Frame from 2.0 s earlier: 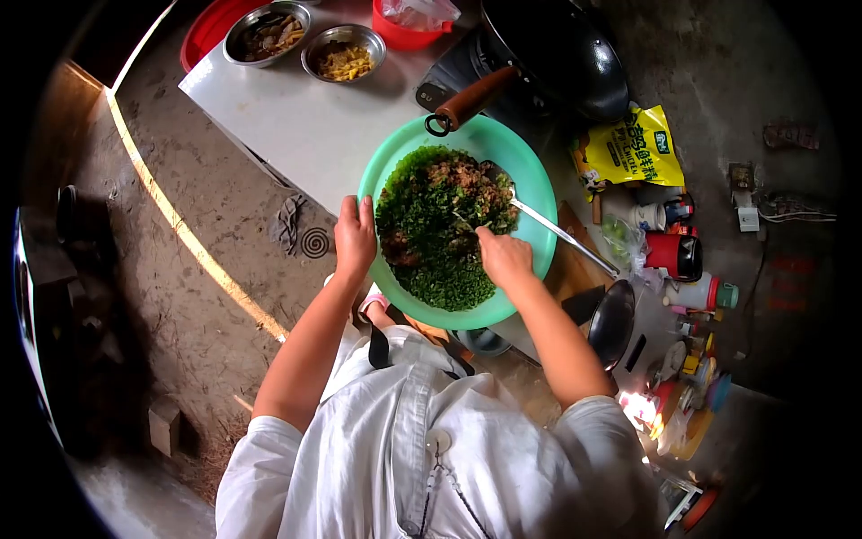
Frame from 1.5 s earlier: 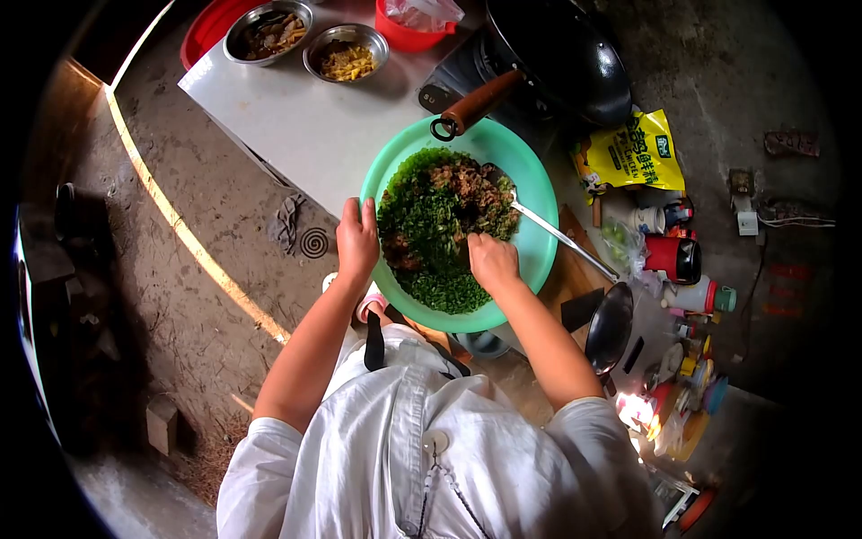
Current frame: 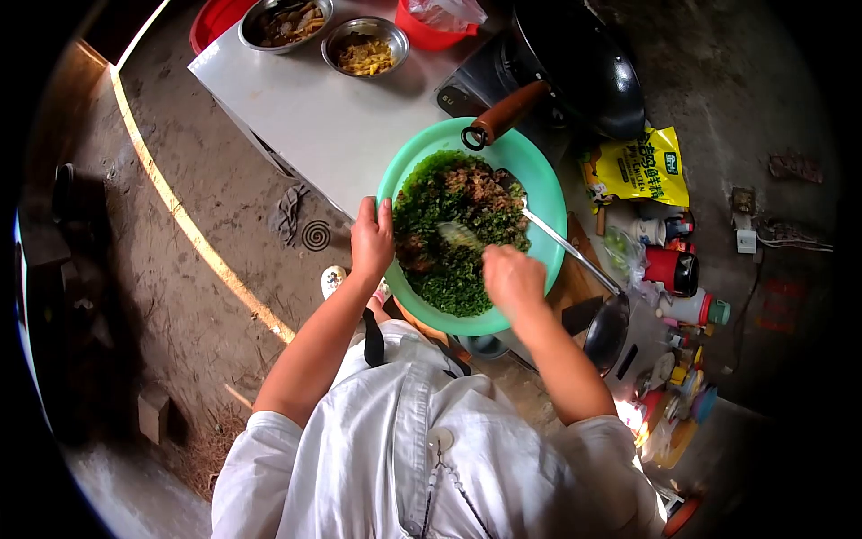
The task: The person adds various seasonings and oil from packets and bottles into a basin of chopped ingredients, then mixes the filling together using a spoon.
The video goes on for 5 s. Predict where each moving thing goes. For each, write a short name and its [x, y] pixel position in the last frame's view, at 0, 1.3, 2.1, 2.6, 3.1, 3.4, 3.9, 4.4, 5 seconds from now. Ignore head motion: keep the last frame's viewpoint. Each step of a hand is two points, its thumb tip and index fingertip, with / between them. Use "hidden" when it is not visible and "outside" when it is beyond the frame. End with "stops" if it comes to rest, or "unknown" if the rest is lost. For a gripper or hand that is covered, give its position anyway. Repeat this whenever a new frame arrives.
small metal spoon: [462, 237] [488, 231] [481, 250] [479, 251] [492, 209] [481, 238] [501, 274] [491, 291] [475, 303]
right hand: [495, 260]/[495, 263] [505, 236]/[506, 243] [503, 258]/[504, 260] [512, 249]/[511, 250] [528, 211]/[526, 213] [499, 260]/[499, 259] [522, 275]/[522, 280] [498, 288]/[501, 295] [480, 305]/[481, 308]

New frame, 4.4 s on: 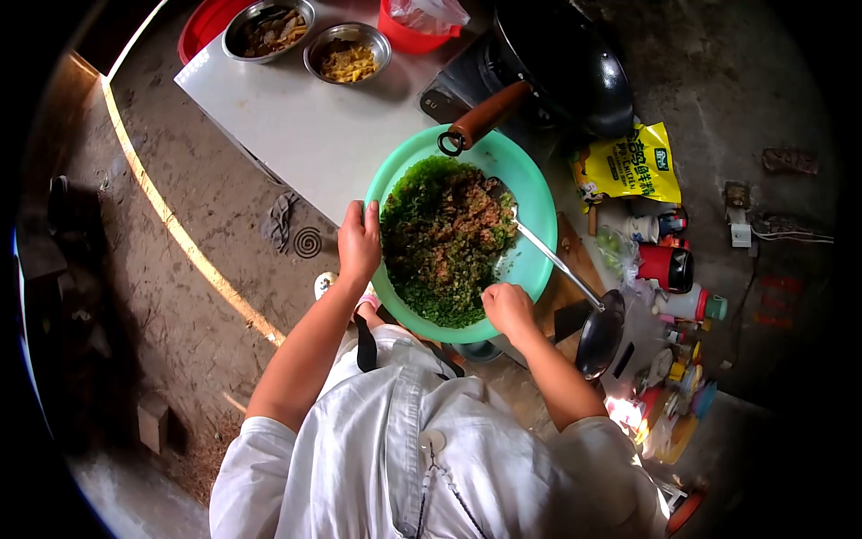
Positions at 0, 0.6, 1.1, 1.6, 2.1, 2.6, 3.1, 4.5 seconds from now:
small metal spoon: [478, 295] [463, 307] [500, 265] [483, 250] [449, 274] [465, 276] [480, 252] [461, 308]
right hand: [485, 292]/[488, 299] [468, 309]/[469, 312] [514, 274]/[514, 278] [489, 250]/[490, 251] [451, 273]/[453, 278] [471, 279]/[473, 285] [487, 263]/[487, 264] [467, 309]/[470, 310]

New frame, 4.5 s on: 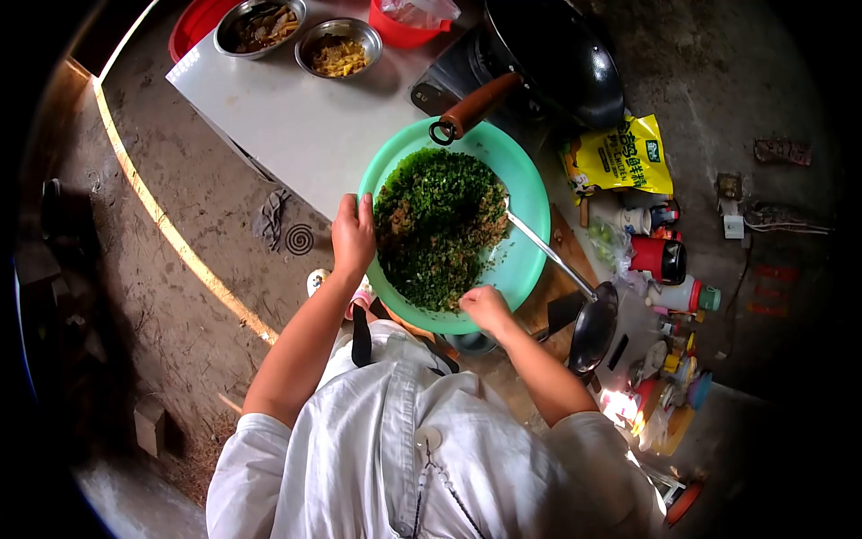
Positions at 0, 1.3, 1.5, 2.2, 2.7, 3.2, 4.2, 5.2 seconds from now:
small metal spoon: [455, 300] [479, 245] [451, 278] [490, 282] [470, 246] [455, 256] [464, 305] [482, 270]
left hand: [367, 195]/[361, 211] [366, 197]/[361, 213] [368, 198]/[362, 214] [367, 200]/[363, 219] [372, 226]/[368, 243] [373, 239]/[372, 254] [386, 251]/[382, 265] [385, 248]/[386, 263]
right hand: [461, 301]/[464, 302] [492, 251]/[492, 254] [466, 286]/[466, 288] [502, 289]/[503, 293] [476, 245]/[477, 248] [458, 253]/[456, 257] [469, 307]/[472, 307] [501, 287]/[502, 291]

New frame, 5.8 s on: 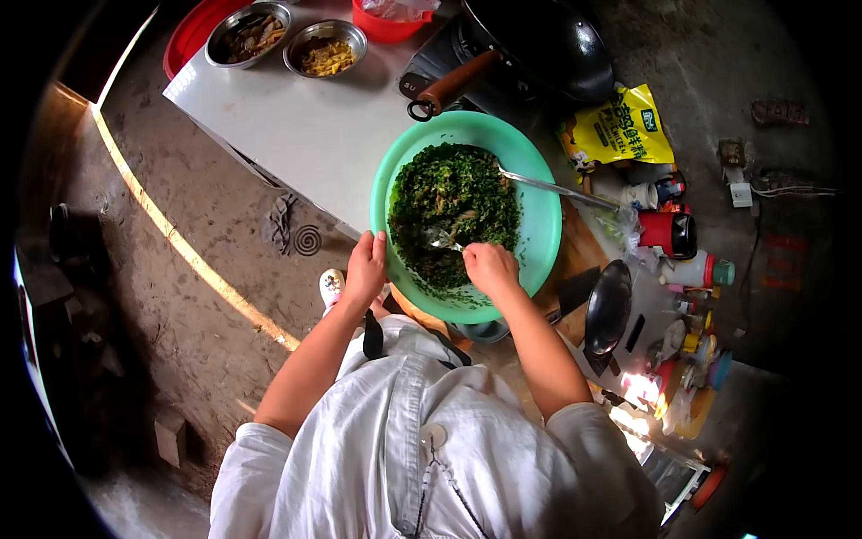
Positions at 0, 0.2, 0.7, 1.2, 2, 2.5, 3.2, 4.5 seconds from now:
small metal spoon: [446, 243] [493, 257] [528, 238] [463, 244] [491, 252] [528, 247] [473, 253] [443, 272]
right hand: [474, 250]/[474, 255] [506, 264]/[504, 269] [542, 254]/[542, 259] [470, 247]/[471, 255] [504, 264]/[505, 270] [547, 257]/[548, 264] [485, 260]/[487, 268] [458, 283]/[461, 290]

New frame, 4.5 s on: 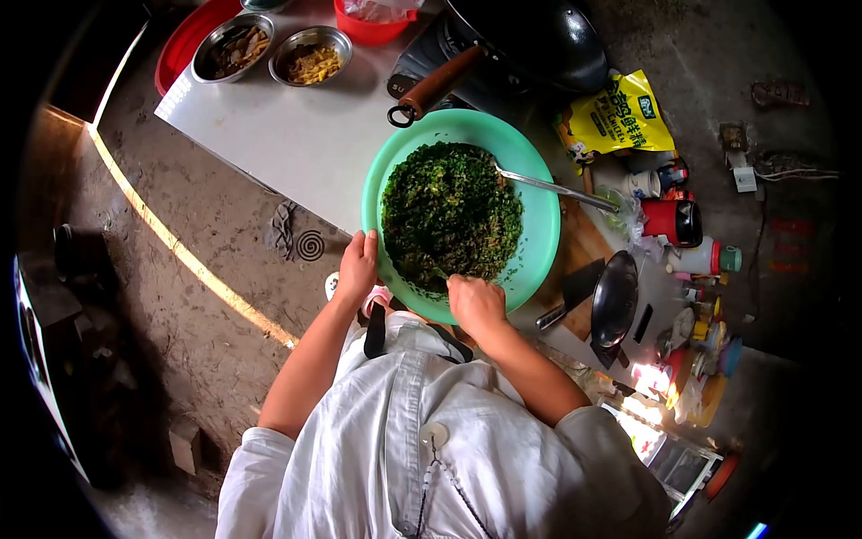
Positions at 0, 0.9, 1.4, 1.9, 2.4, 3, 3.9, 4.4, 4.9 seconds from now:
small metal spoon: [440, 275] [456, 257] [489, 250] [435, 256] [473, 148] [451, 214] [476, 161] [507, 179] [494, 183]
left hand: [372, 231]/[378, 246] [371, 231]/[376, 248] [373, 230]/[378, 245] [373, 231]/[378, 244] [367, 215]/[366, 230] stops
right hand: [457, 285]/[460, 292] [464, 258]/[465, 264] [498, 254]/[499, 263] [463, 274]/[464, 281] [499, 162]/[500, 168] [485, 218]/[486, 218] [490, 169]/[495, 174] [519, 185]/[518, 189] [519, 199]/[522, 205]

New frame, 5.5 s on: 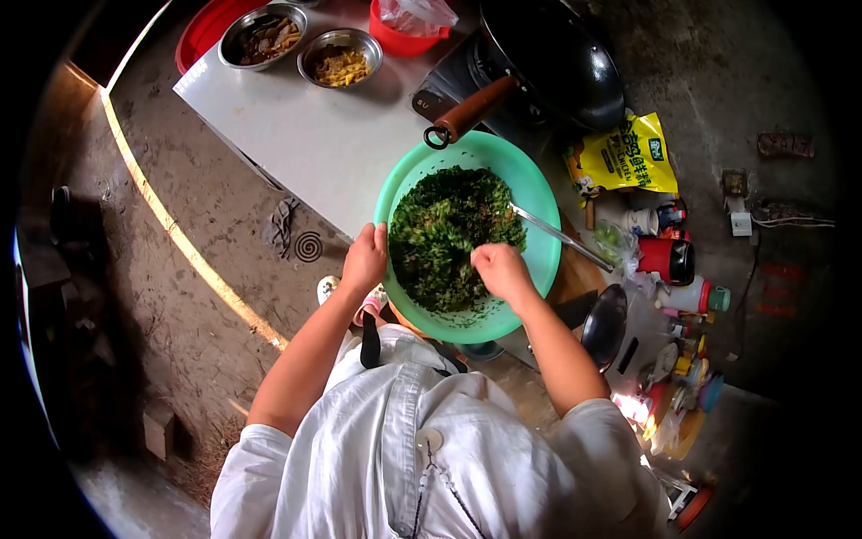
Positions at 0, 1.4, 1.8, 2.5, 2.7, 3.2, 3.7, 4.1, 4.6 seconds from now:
small metal spoon: [466, 252] [452, 251] [456, 263] [483, 271] [473, 226] [493, 307] [519, 266] [458, 296] [479, 304]
left hand: [383, 223]/[379, 242] [384, 223]/[378, 241] [384, 223]/[379, 241] [383, 223]/[378, 240] [383, 223]/[378, 241] [383, 228]/[381, 246] [388, 252]/[389, 269] stops
right hand: [485, 241]/[486, 250] [470, 250]/[469, 253] [477, 274]/[476, 275] [491, 277]/[492, 280] [491, 244]/[491, 249] [499, 308]/[497, 312] [524, 277]/[524, 280] [467, 292]/[463, 298] [486, 305]/[485, 310]

